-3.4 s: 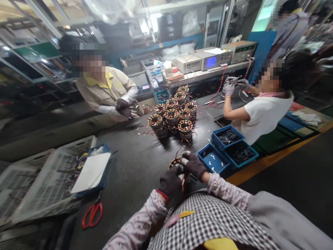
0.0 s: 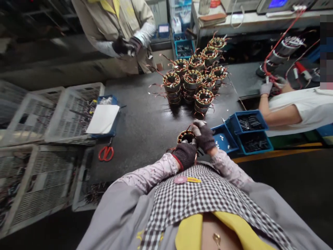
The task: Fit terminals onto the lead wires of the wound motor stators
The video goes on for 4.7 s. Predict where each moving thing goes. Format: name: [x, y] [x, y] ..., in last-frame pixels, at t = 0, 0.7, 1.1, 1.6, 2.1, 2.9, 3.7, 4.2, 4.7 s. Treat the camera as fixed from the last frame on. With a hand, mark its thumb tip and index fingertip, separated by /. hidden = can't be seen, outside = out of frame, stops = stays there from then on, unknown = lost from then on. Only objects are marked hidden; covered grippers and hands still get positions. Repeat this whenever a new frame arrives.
wound motor stator: [187, 141] [158, 135] [155, 137] [151, 141] stops
wound motor stator: hidden [188, 143] [187, 143] [187, 141] [186, 141] [188, 142] [188, 142] [188, 143] [159, 136]
left hand: [196, 153]/[193, 145] [167, 141]/[164, 135] [164, 140]/[166, 131] [189, 152]/[191, 146] [192, 156]/[193, 146] [193, 156]/[192, 149] [194, 153]/[193, 144] [194, 156]/[191, 149] [169, 141]/[166, 137]
right hand: [193, 124]/[192, 122] [203, 143]/[202, 140] [191, 139]/[189, 134] [192, 139]/[191, 137] [192, 136]/[192, 136] unknown

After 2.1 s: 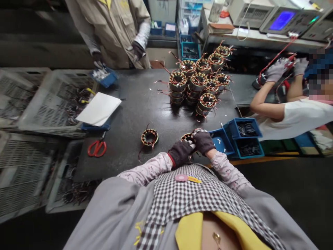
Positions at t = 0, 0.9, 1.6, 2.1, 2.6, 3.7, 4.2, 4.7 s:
wound motor stator: [188, 142] [190, 144] [190, 144] [189, 145] [161, 136] [148, 136] stops
left hand: [194, 158]/[194, 148] [194, 158]/[193, 152] [195, 155]/[194, 146] [194, 159]/[191, 151] [171, 142]/[168, 137] [188, 153]/[187, 149] [190, 151]/[188, 149] [189, 152]/[185, 152]

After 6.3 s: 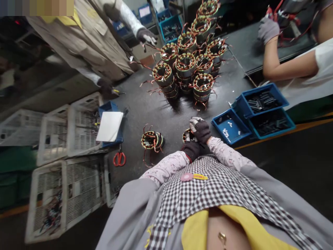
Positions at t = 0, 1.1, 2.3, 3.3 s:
wound motor stator: [190, 138] [146, 137] [144, 141] [144, 141]
left hand: [199, 146]/[198, 141] [158, 144]/[152, 139] [193, 149]/[193, 144] [198, 146]/[195, 140]
right hand: [195, 125]/[193, 123] [205, 140]/[205, 138] [197, 133]/[196, 135] [197, 142]/[195, 139]

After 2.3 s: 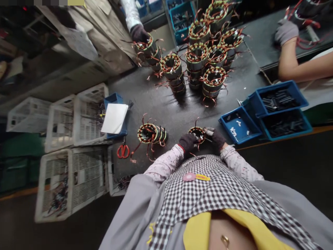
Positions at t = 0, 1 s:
right hand: [203, 129]/[202, 131] [202, 138]/[201, 135]

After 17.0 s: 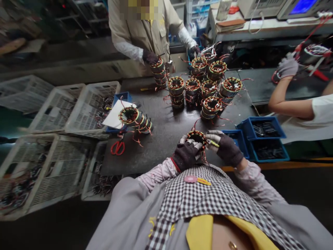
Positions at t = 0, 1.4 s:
left hand: [201, 154]/[200, 145] [218, 142]/[217, 138]
right hand: [207, 141]/[204, 138] [215, 143]/[210, 138]

